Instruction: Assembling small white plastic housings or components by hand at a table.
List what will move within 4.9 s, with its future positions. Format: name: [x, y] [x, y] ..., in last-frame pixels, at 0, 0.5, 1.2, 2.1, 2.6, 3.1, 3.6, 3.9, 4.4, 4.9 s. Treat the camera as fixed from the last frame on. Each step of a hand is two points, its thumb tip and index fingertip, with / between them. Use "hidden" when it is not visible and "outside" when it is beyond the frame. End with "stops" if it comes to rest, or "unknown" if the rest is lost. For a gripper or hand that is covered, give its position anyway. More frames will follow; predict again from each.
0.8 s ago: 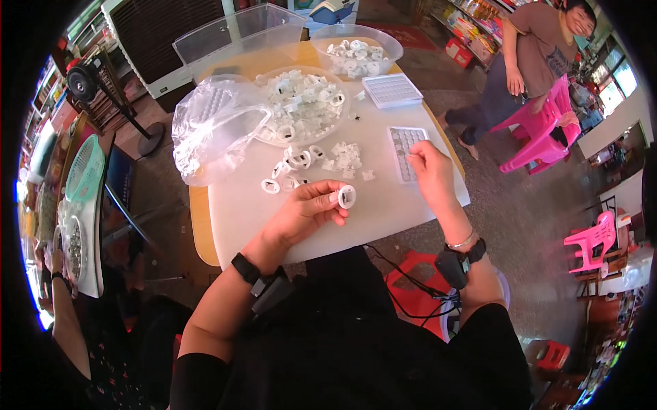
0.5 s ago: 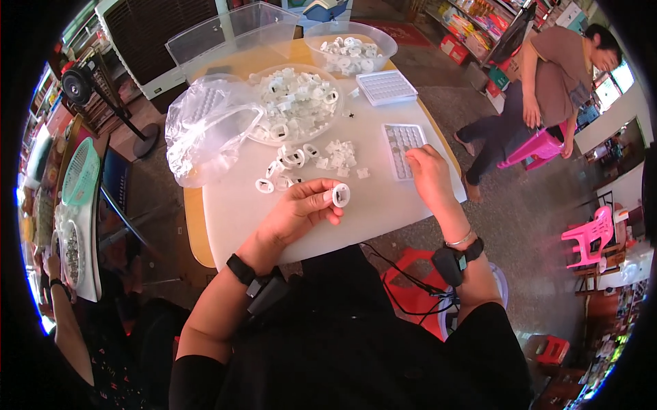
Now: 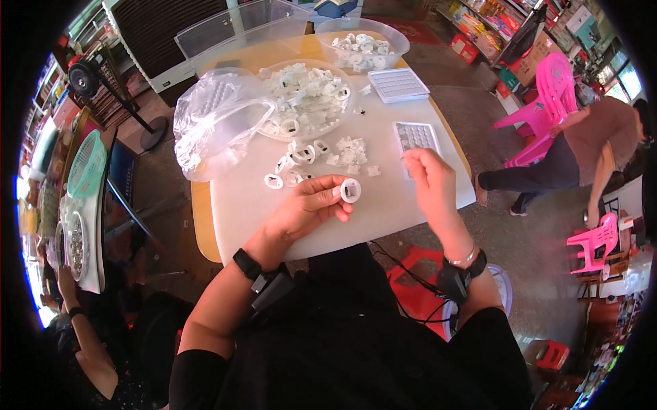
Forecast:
round white plastic housing: [351, 190] [349, 191] [351, 193] [355, 199] [354, 198] [354, 196] [352, 194] [354, 195] [354, 202] [354, 208]
left hand: [338, 189]/[354, 183] [337, 188]/[356, 186] [339, 189]/[359, 190] [347, 196]/[363, 196] [344, 196]/[361, 196] [342, 192]/[358, 191] [342, 190]/[358, 189] [342, 191]/[359, 191] [349, 197]/[364, 198] [351, 203]/[365, 204]
right hand: [410, 162]/[409, 158] [363, 192]/[358, 185] [363, 198]/[361, 191] [365, 201]/[366, 193] [380, 178]/[379, 171] [421, 144]/[420, 141] [366, 200]/[364, 192] [367, 201]/[364, 192] [365, 200]/[363, 191] [364, 206]/[361, 200]

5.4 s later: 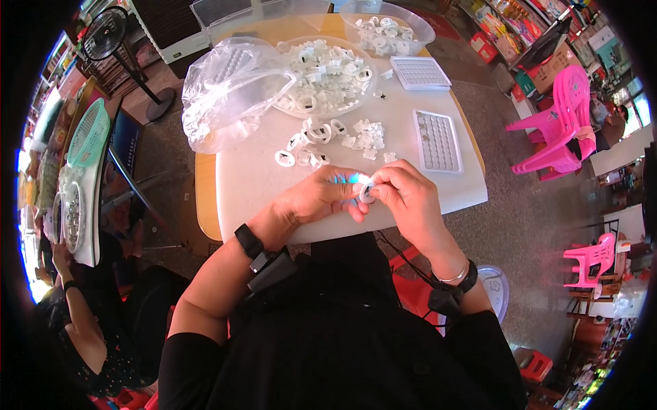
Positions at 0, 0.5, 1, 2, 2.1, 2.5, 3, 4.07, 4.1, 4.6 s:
round white plastic housing: [366, 192] [365, 182] [364, 174] [362, 183] [361, 184] [367, 172] [351, 156] [359, 161] stops
small white plastic battery cover: [390, 157] [390, 157] [390, 157] [390, 157] [390, 157] [390, 157] [385, 156] [378, 181] [378, 181] [377, 167]
left hand: [361, 187]/[374, 193] [354, 174]/[372, 179] [354, 170]/[372, 173] [354, 163]/[366, 175] [352, 161]/[364, 178] [356, 169]/[375, 164] [339, 153]/[354, 150] [345, 158]/[360, 154] stops
right hand: [378, 188]/[377, 183] [375, 184]/[374, 167] [375, 184]/[379, 162] [376, 174]/[372, 162] [373, 174]/[368, 168] [381, 169]/[377, 169] [390, 159]/[391, 154] [393, 180]/[389, 171] [392, 182]/[388, 172] [390, 175]/[390, 167]

